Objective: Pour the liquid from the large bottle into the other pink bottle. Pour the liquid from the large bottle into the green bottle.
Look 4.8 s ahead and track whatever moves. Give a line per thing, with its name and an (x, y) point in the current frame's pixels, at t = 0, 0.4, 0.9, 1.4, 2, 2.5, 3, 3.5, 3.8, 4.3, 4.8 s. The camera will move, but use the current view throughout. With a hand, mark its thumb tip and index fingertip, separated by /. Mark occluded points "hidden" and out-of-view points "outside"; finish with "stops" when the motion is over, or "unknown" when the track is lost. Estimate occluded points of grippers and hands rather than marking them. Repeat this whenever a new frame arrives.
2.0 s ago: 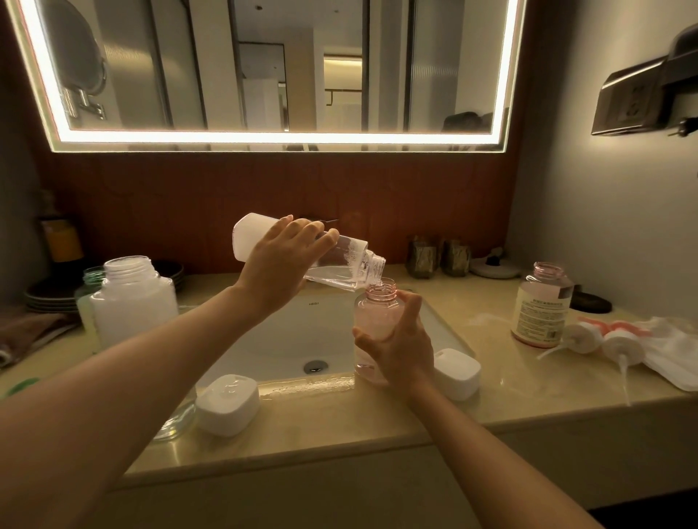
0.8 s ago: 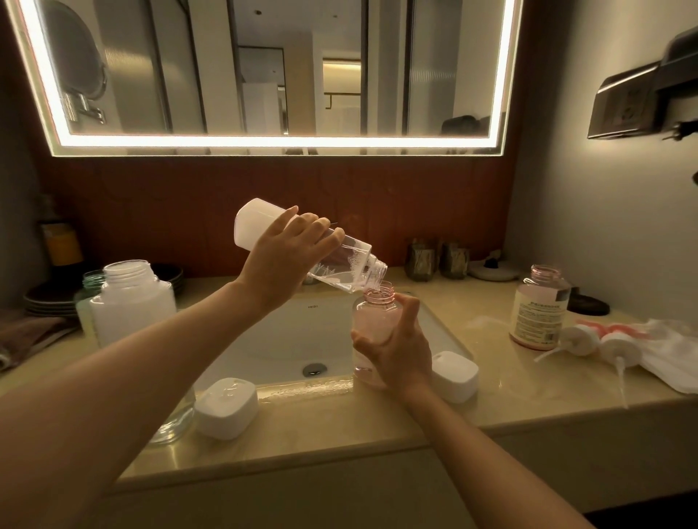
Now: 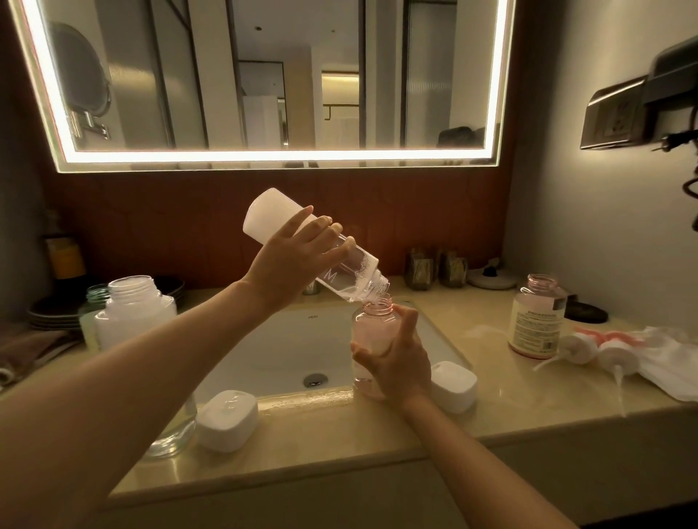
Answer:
large clear bottle with frosted base: (314, 247) (317, 244) (313, 283) (321, 318) (322, 280) (481, 306) (507, 322) stops
white square cap: (454, 386) (454, 386) (454, 386) (454, 386) (456, 378) (541, 374) (566, 370) (578, 383) (578, 383) hidden hidden
large clear bottle with frosted base: (142, 344) (142, 344) (142, 344) (142, 344) (142, 344) (142, 344) (142, 344) (142, 344) (142, 344) (142, 344) (151, 366)
left hand: (302, 268)/(340, 238) (301, 269)/(339, 238) (319, 305)/(322, 252) (343, 336)/(318, 294) (359, 286)/(313, 252) (523, 316)/(466, 269) (549, 333)/(492, 293) (531, 350)/(484, 304) (422, 352)/(404, 323) (92, 394)/(58, 378) outside
right hand: (347, 344)/(392, 307) (348, 341)/(393, 306) (351, 348)/(395, 302) (415, 335)/(437, 309) (434, 375)/(450, 339) (510, 372)/(526, 337) (542, 359)/(549, 334) (568, 319)/(571, 317) (455, 318)/(460, 313) (158, 366)/(216, 311) (101, 371)/(164, 325)

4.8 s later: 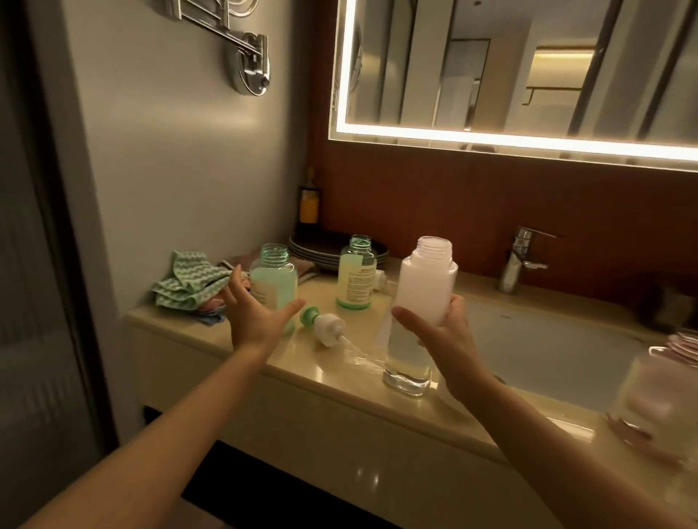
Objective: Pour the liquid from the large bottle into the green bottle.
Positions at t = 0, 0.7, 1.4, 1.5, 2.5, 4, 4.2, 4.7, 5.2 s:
large clear bottle with frosted base: (420, 316) (455, 260) (502, 295) (497, 293) (496, 289) (500, 279) stops
green bottle: (274, 288) (335, 255) (411, 333) stops
left hand: (304, 300)/(242, 265) (362, 267)/(310, 215) (438, 346)/(393, 287) (436, 343)/(391, 287) (441, 336)/(392, 290) stops
right hand: (395, 308)/(430, 286) (434, 246)/(471, 227) (476, 304)/(511, 254) (473, 308)/(502, 256) (471, 308)/(480, 253) (477, 302)/(478, 247) stops

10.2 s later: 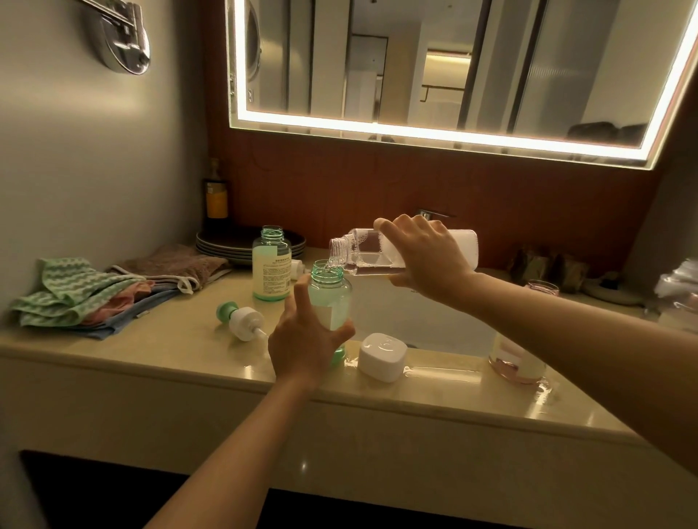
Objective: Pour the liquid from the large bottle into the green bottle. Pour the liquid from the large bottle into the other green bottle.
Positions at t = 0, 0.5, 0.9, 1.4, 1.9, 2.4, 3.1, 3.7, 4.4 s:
large clear bottle with frosted base: (404, 251) (400, 261) (380, 272) (369, 273) (354, 270) (364, 268) (367, 264) (366, 251) (366, 249)
green bottle: (327, 313) (314, 310) (235, 297) (213, 291) stops
green bottle: (272, 264) (272, 264) (272, 264) (272, 264) (272, 257) (282, 267) (289, 307) stops
left hand: (354, 317)/(303, 275) (340, 317)/(292, 275) (262, 305)/(213, 267) (274, 283)/(248, 232) (298, 268)/(240, 250) (307, 267)/(264, 244) (313, 315)/(270, 270) stops
right hand: (387, 271)/(378, 223) (379, 282)/(379, 229) (359, 293)/(374, 245) (352, 291)/(371, 250) (337, 287)/(356, 250) (348, 286)/(366, 249) (349, 285)/(359, 235) (347, 272)/(344, 219) (348, 268)/(342, 218)

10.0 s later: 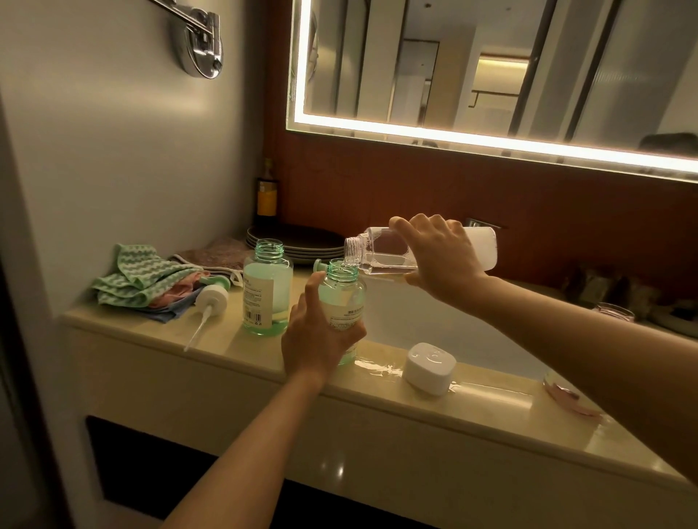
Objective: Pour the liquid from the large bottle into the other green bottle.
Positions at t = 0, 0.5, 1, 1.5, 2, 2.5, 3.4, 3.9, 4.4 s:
large clear bottle with frosted base: (421, 250) (420, 249) (420, 248) (421, 247) (421, 246) (421, 243) (420, 234) (417, 223) (414, 214)
right hand: (402, 266)/(391, 217) (401, 266)/(391, 218) (402, 265)/(391, 218) (401, 264)/(391, 218) (403, 264)/(391, 218) (404, 261)/(391, 219) (411, 251)/(391, 213) (415, 259)/(391, 213) (411, 253)/(382, 207)

